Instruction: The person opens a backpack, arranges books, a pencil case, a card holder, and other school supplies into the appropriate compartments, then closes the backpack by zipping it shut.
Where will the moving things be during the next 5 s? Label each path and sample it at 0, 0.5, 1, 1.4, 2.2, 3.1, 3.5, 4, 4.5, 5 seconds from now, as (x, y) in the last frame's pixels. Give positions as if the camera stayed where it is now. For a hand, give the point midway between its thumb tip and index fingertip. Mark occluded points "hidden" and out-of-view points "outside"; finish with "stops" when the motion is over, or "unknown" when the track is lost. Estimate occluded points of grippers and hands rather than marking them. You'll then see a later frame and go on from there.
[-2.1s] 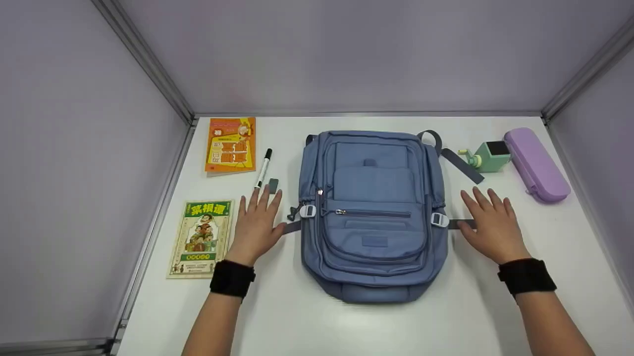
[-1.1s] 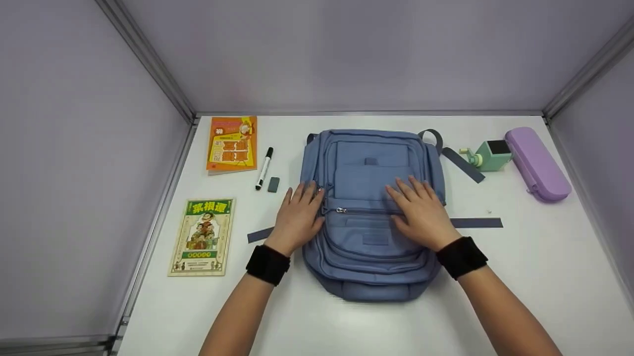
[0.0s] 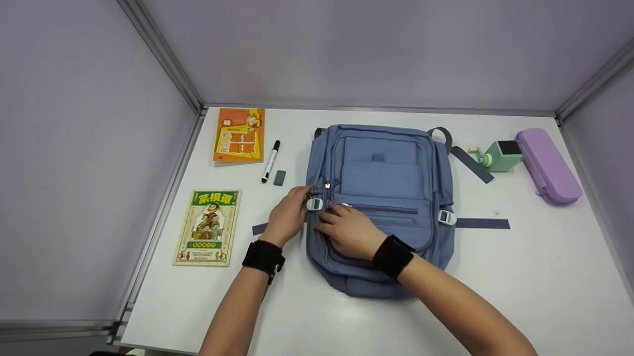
left hand: (309, 193) (304, 200) (306, 205) (306, 204) (303, 220) (307, 258) (307, 255) (308, 255) (308, 253) (324, 263)
right hand: (323, 227) (323, 226) (319, 213) (319, 202) (318, 193) (318, 193) (317, 206) (337, 262) (342, 257) (341, 254)

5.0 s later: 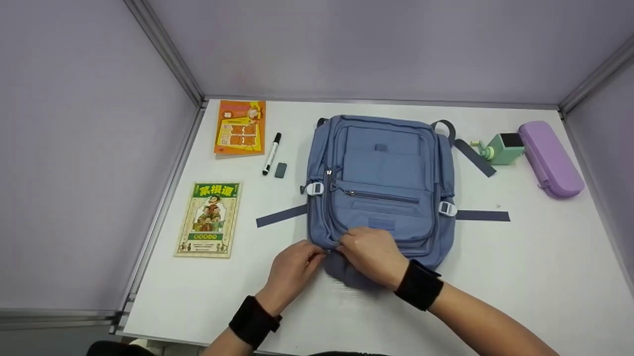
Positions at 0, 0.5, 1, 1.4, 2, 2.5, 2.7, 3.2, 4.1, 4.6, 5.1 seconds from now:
left hand: (325, 254) (355, 268) (353, 270) (356, 273) (353, 252) (355, 251) (356, 250) (353, 244) (382, 254) (381, 244) (380, 240)
right hand: (342, 245) (338, 245) (356, 267) (358, 269) (361, 266) (362, 269) (367, 268) (393, 264) (393, 262) (422, 258) (448, 246)

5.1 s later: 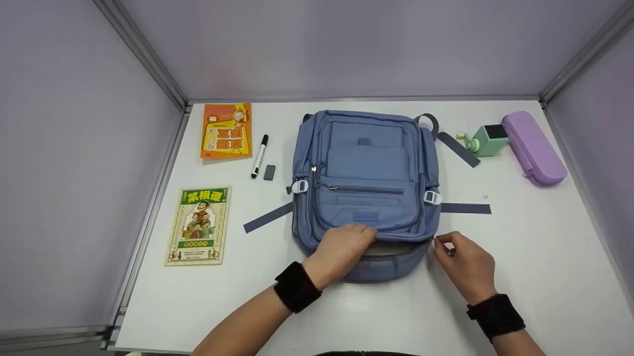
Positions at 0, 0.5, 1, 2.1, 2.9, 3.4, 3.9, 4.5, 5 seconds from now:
left hand: (371, 237) (371, 238) (372, 239) (373, 243) (377, 229) (298, 196) (204, 217) (190, 240) (184, 227)
right hand: (438, 240) (446, 225) (446, 207) (440, 190) (410, 214) (404, 201) (398, 193) stops

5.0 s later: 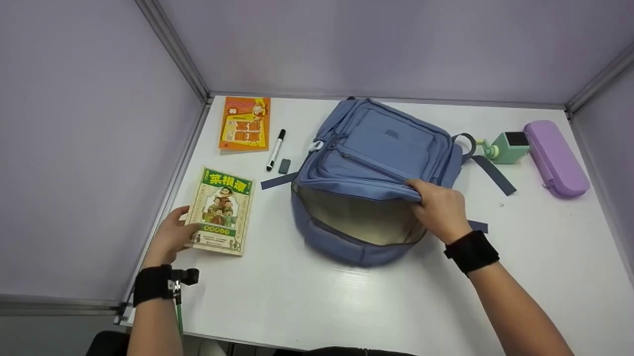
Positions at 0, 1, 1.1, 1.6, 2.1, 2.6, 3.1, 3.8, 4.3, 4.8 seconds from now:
green and cream illustrated book: (219, 211) (334, 216) (342, 212) (352, 207) (348, 204) (348, 204) (352, 204) (346, 208) stops
left hand: (199, 213) (309, 205) (315, 200) (330, 192) (329, 188) (329, 180) (331, 178) (287, 188) (251, 158) (255, 155)

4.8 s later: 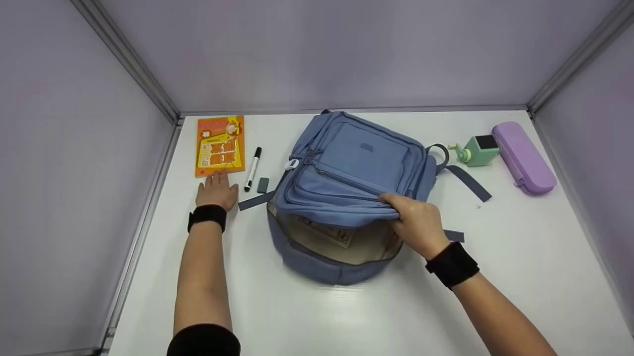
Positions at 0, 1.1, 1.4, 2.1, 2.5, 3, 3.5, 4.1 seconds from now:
orange booklet: (220, 145) (204, 201) (204, 203) (204, 205) (201, 204) (198, 208) (194, 206) (250, 241)
left hand: (232, 177) (209, 236) (199, 231) (191, 228) (183, 225) (176, 227) (167, 221) (217, 245)

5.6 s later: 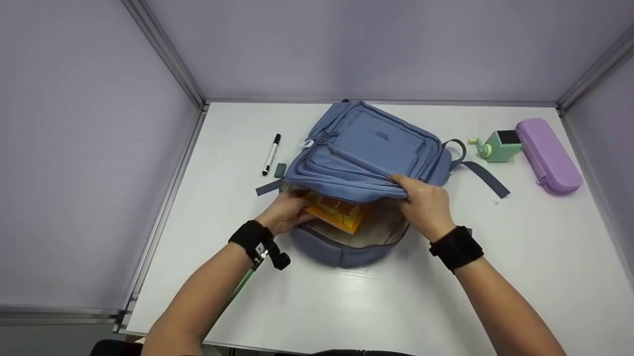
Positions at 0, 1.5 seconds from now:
left hand: (317, 191) (283, 180)

